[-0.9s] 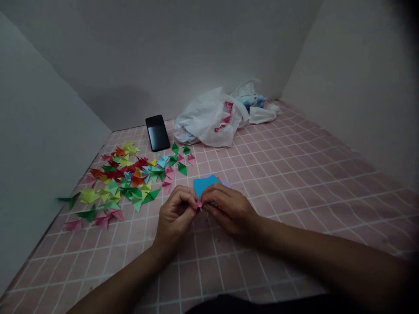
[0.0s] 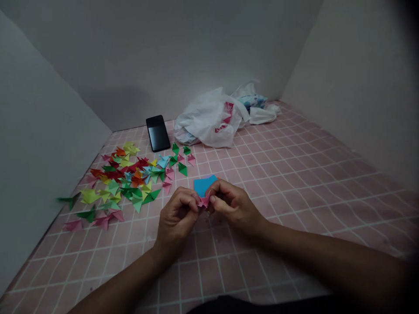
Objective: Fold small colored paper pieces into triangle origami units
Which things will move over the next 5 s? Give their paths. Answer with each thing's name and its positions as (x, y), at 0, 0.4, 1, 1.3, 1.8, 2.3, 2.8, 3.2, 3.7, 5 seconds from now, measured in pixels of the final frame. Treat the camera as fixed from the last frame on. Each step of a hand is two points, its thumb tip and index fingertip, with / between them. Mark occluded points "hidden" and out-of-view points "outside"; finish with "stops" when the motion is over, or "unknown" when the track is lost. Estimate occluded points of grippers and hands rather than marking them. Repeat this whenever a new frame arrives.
pink origami triangle unit: (203, 202) (205, 201) (205, 202) (207, 209) (192, 192) (149, 204) (129, 220) (124, 219) stops
left hand: (201, 206)/(198, 215) (203, 207)/(200, 202) (205, 207)/(205, 206) (207, 211)/(207, 212) (197, 196)/(193, 194) (153, 207)/(151, 208) (127, 218)/(130, 219) (124, 219)/(127, 220) (98, 231)/(102, 222) (205, 199)/(209, 192)
right hand: (208, 199)/(209, 202) (209, 199)/(211, 200) (205, 195)/(211, 198) (204, 197)/(209, 202) (210, 183)/(216, 193) (206, 190)/(213, 198) (202, 194)/(213, 203) (203, 191)/(213, 199) (212, 183)/(216, 186) (223, 193)/(216, 195)

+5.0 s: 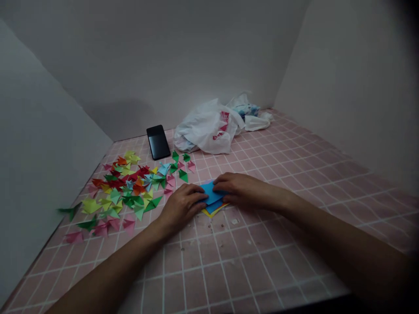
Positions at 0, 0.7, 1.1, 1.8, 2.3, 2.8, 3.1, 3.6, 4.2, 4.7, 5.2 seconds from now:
blue paper sheet: (211, 193) (207, 193) (199, 192) (203, 191) (204, 195) (202, 193) (203, 191) (200, 196) stops
left hand: (207, 204)/(210, 197) (198, 193)/(196, 198) (192, 189)/(187, 192) (194, 186)/(189, 195) (190, 193)/(194, 196) (188, 191)/(196, 186) (187, 190)/(193, 186) (194, 188)/(195, 189) (197, 191)/(193, 195) (192, 191)/(193, 190) (188, 194)/(189, 194)
right hand: (224, 198)/(217, 201) (212, 186)/(215, 191) (194, 192)/(199, 190) (205, 180)/(212, 189) (215, 187)/(212, 188) (215, 185)/(212, 187) (215, 185)/(212, 187) (211, 189)/(205, 192) (204, 189)/(203, 192) (207, 190)/(199, 188) (211, 194)/(207, 195)

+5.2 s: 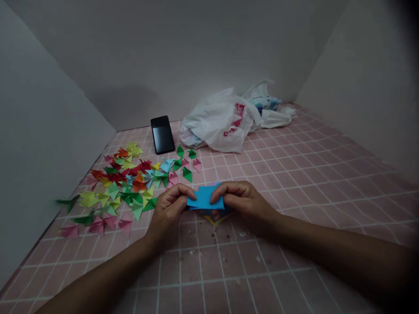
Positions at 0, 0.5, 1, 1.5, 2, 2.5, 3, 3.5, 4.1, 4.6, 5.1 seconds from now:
blue paper sheet: (206, 201) (206, 199) (209, 193) (208, 195) (203, 193) (202, 192) (203, 195) stops
left hand: (190, 198)/(192, 199) (192, 195)/(193, 199) (200, 202)/(203, 189) (200, 198)/(204, 198) (198, 194)/(198, 199) (198, 193)/(196, 199) (202, 196)/(201, 202) (203, 197)/(199, 191) (200, 195)/(197, 197) stops
right hand: (218, 202)/(213, 203) (220, 201)/(219, 204) (220, 193)/(220, 192) (210, 195)/(207, 194) (213, 200)/(208, 186) (213, 194)/(221, 193) (214, 195)/(221, 197) (216, 194)/(223, 198) (216, 194)/(223, 198) (215, 193)/(217, 185) (212, 198)/(212, 195)

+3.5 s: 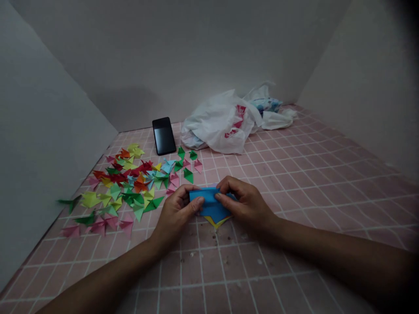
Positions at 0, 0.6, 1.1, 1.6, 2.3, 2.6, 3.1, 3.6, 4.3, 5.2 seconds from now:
blue paper sheet: (205, 196) (205, 196) (204, 197) (206, 199) (205, 201) (208, 203) stops
left hand: (204, 198)/(200, 192) (201, 196)/(198, 198) (200, 196)/(196, 199) (202, 197)/(198, 201) (201, 196)/(198, 201) (205, 199)/(201, 203) (207, 202)/(204, 207) (200, 196)/(201, 205) (202, 196)/(201, 202) (202, 196)/(196, 196)
right hand: (218, 195)/(224, 200) (217, 195)/(224, 200) (216, 195)/(218, 186) (213, 199)/(213, 197) (215, 200)/(205, 195) (213, 200)/(208, 200) (213, 202)/(217, 210) (215, 199)/(220, 207) stops

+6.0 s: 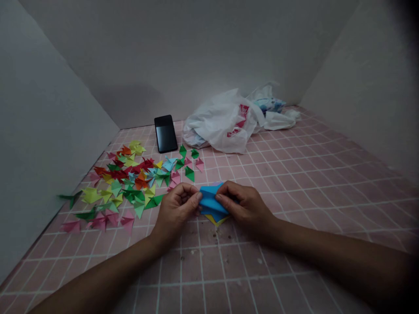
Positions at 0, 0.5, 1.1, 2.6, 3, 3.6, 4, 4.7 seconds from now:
blue paper sheet: (211, 202) (210, 204) (210, 203) (210, 202) (210, 202) (208, 213) (205, 203) (214, 209)
left hand: (203, 195)/(198, 197) (201, 197)/(196, 198) (201, 195)/(197, 198) (205, 196)/(202, 204) (205, 197)/(202, 204) (210, 204)/(204, 213) (205, 195)/(198, 205) (213, 203)/(202, 211)
right hand: (217, 197)/(221, 205) (216, 199)/(220, 206) (216, 199)/(220, 206) (220, 183)/(222, 195) (217, 193)/(221, 199) (211, 203)/(222, 211) (213, 192)/(217, 203) (210, 204)/(220, 217)

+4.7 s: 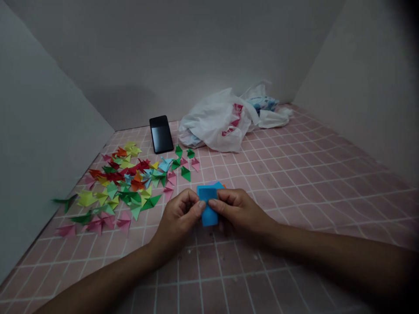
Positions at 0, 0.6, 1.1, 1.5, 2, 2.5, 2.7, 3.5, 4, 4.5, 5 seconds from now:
blue paper sheet: (209, 208) (204, 199) (200, 199) (208, 211) (203, 202) (203, 198) (210, 185) (223, 164) (225, 164) (207, 188) (208, 207)
stack of colored paper squares: (213, 199) (213, 199) (213, 199) (213, 199) (213, 199) (213, 199) (213, 199) (233, 211) (249, 219) (234, 220) (234, 220)
left hand: (207, 201)/(197, 211) (203, 200)/(197, 205) (196, 193)/(192, 203) (207, 201)/(198, 210) (211, 206)/(208, 211) (203, 197)/(196, 204) (193, 188)/(191, 196) (221, 216)/(220, 189) (233, 225)/(228, 197) (203, 184)/(202, 193) (207, 189)/(201, 205)
right hand: (205, 203)/(215, 216) (205, 199)/(216, 211) (203, 200)/(215, 215) (206, 201)/(216, 212) (209, 199)/(217, 208) (209, 195)/(217, 200) (215, 182)/(224, 187) (228, 164)/(233, 168) (229, 164)/(233, 168) (208, 196)/(216, 199) (207, 198)/(216, 198)

